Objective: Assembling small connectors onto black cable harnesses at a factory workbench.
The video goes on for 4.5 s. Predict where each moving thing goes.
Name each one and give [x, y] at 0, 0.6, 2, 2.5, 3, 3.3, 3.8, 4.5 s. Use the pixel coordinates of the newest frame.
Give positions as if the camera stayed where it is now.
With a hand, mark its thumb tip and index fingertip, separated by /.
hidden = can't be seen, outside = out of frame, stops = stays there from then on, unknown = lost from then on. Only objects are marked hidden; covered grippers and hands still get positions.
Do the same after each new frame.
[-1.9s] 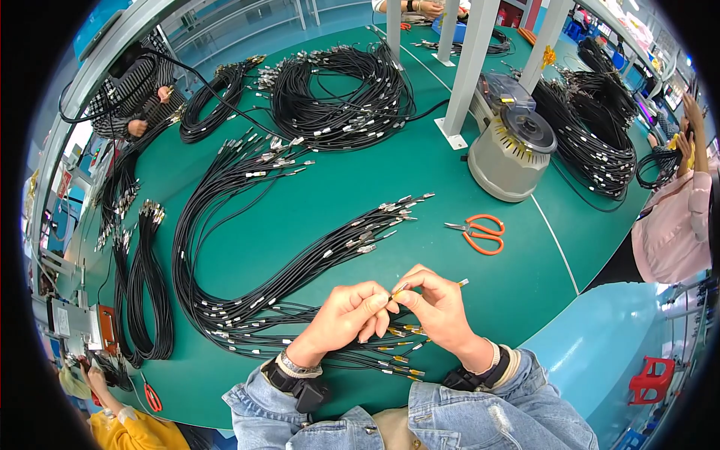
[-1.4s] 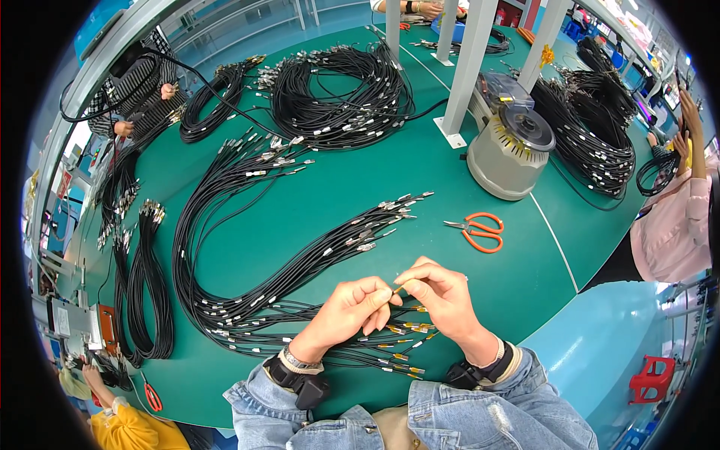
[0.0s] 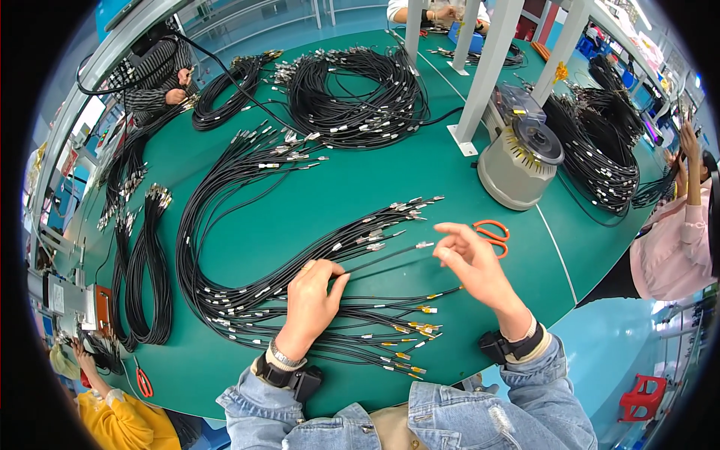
black cable with metal connector: [407, 249] [411, 296] [403, 296] [412, 301] [411, 302] [412, 301] [413, 302] [406, 299]
small yellow tape strip: hidden hidden [533, 161] [421, 306] [417, 303] [416, 302] [417, 301] [409, 299]
left hand: [344, 277]/[337, 275] [410, 305]/[408, 301] [401, 303]/[398, 298] [406, 309]/[407, 302] unknown
right hand: [442, 252]/[435, 246] [421, 290]/[410, 287] [543, 160]/[540, 167] [424, 311]/[422, 313] [419, 305]/[418, 309] [421, 305]/[419, 309] [420, 304]/[419, 309] [415, 308]/[411, 304]

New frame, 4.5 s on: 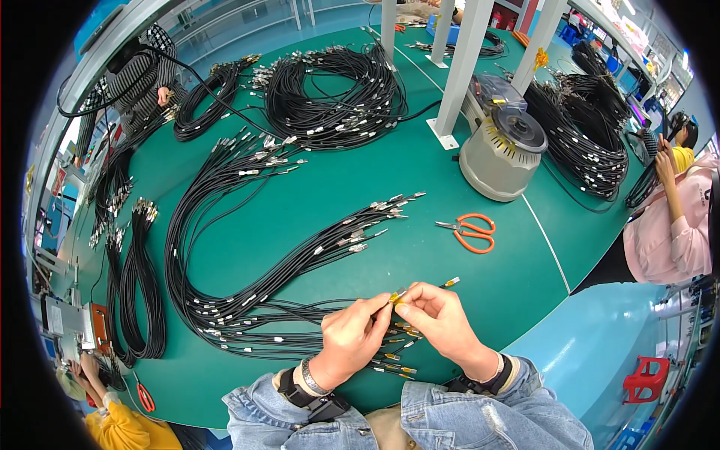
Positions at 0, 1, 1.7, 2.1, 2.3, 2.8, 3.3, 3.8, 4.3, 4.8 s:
black cable with metal connector: [391, 299] [390, 299] [387, 307] [383, 308] [387, 308] [398, 308] [404, 302] [455, 285] stops
black cable with metal connector: hidden hidden hidden hidden hidden hidden hidden [381, 270] [409, 290] [390, 289]
small yellow tape strip: [395, 299] [394, 299] [393, 306] [389, 305] [394, 305] [413, 304] [420, 294] [449, 284] stops
left hand: [387, 306]/[386, 297] [384, 303]/[383, 308] [382, 304]/[387, 323] [378, 304]/[382, 328] [386, 306]/[390, 323] [383, 300]/[378, 290] [312, 261]/[304, 259] [312, 296]/[302, 296] [400, 308]/[396, 290] [386, 298]/[385, 297]
right hand: [401, 308]/[397, 304] [399, 306]/[396, 305] [395, 309]/[394, 306] [397, 305]/[389, 301] [402, 302]/[391, 297] [419, 306]/[410, 301] [435, 296]/[425, 288] [427, 255]/[416, 251] [424, 287]/[415, 286] [523, 161]/[516, 161]

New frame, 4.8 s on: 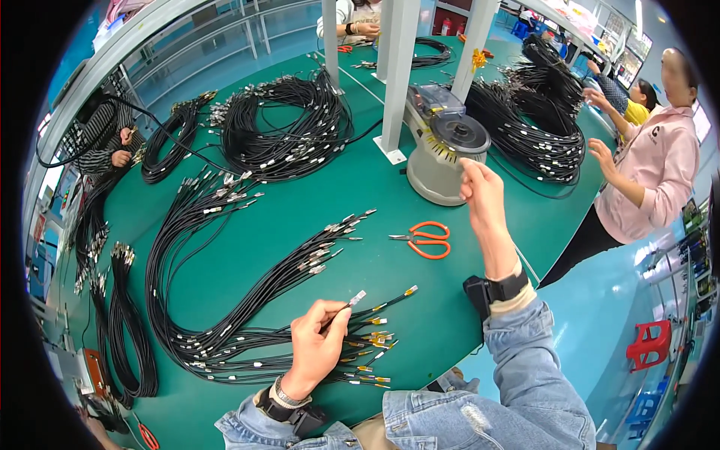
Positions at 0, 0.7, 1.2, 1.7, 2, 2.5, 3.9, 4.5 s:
black cable with metal connector: [349, 305] [355, 305] [356, 310] [358, 312] [359, 312] [364, 308] [367, 308] [357, 307]
small yellow tape strip: [460, 161] [446, 167] [363, 313] [363, 310] [363, 310] [365, 312] [367, 311] [359, 309]
right hand: [465, 163]/[459, 165] [449, 167]/[449, 178] [365, 318]/[366, 319] [366, 316]/[368, 319] [365, 314]/[367, 317] [367, 318]/[368, 320] [368, 313]/[369, 318] [365, 315]/[361, 313]

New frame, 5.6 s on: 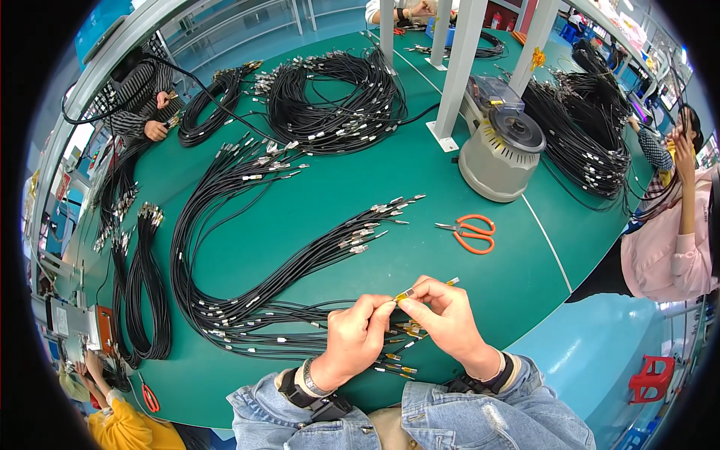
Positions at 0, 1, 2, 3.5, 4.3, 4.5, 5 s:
black cable with metal connector: [397, 299] [392, 302] [446, 286] stops
small yellow tape strip: [402, 297] [397, 300] hidden hidden [450, 285] stops
small yellow tape strip: hidden hidden hidden hidden [495, 141] [491, 139] [438, 225]
left hand: [390, 303]/[389, 306] [383, 295]/[394, 322] [312, 267]/[303, 257] [349, 299]/[343, 294] [375, 293]/[374, 290] stops
right hand: [403, 306]/[401, 304] [402, 299]/[397, 294] [448, 289]/[444, 278] [404, 269]/[395, 268] [500, 147]/[495, 150] [496, 143]/[491, 147] [442, 233]/[443, 244]

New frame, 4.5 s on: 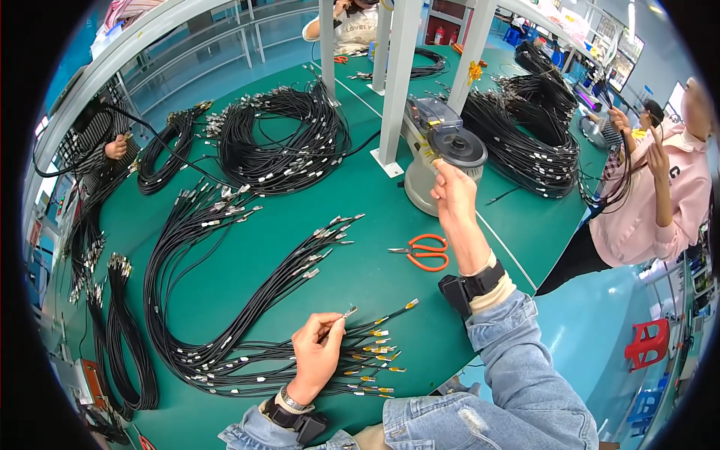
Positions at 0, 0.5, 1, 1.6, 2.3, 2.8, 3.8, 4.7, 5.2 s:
black cable with metal connector: [344, 316] [343, 315] [352, 322] [354, 324] [359, 323] [347, 318] [350, 326] stops
small yellow tape strip: [433, 159] [386, 252] [357, 330] stops
left hand: [341, 323]/[339, 320] [339, 322]/[336, 318] [345, 329]/[343, 325] [345, 331]/[344, 329] [348, 331]/[346, 327] [340, 328]/[339, 318] [343, 330]/[344, 332] [339, 330]/[354, 349] [348, 328]/[363, 339]
right hand: [437, 162]/[434, 166] [390, 259]/[394, 269] [358, 330]/[360, 335] [360, 331]/[361, 336] [358, 327]/[360, 335] [360, 336]/[355, 326] [358, 330]/[357, 328] [359, 331]/[352, 328] [359, 326]/[350, 327]

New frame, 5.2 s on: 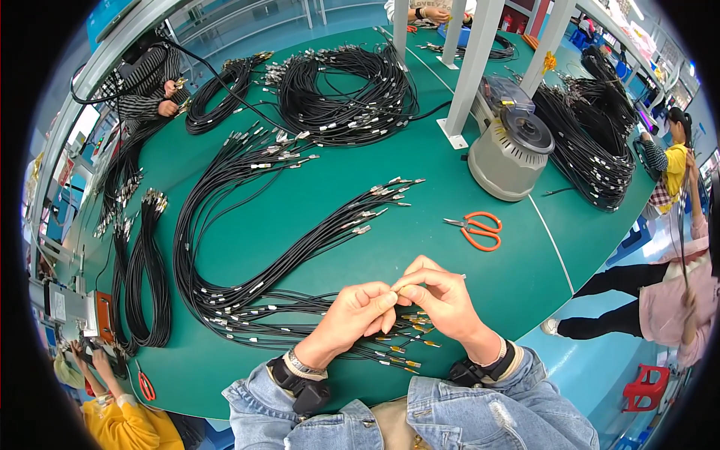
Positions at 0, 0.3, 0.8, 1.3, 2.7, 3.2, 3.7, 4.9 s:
black cable with metal connector: [396, 292] [400, 293] [444, 285] stops
black cable with metal connector: hidden hidden [336, 242] [374, 253] [378, 271] [375, 272] [378, 272] [385, 275]
small yellow tape strip: [399, 290] [405, 291] hidden hidden hidden [458, 280] stops
small yellow tape strip: hidden hidden hidden hidden hidden [501, 134] [504, 130] [391, 292]
left hand: [393, 292]/[405, 307] [396, 293]/[403, 304] [319, 250]/[314, 244] [324, 263]/[314, 262] [377, 279]/[376, 275] [372, 279]/[372, 275] [376, 281]/[375, 277] [378, 284]/[378, 275]
right hand: [405, 292]/[395, 291] [407, 287]/[398, 284] [437, 270]/[429, 264] [427, 270]/[420, 266] [405, 252]/[396, 249] [505, 141]/[501, 144] [509, 132]/[505, 133] [393, 292]/[393, 294]

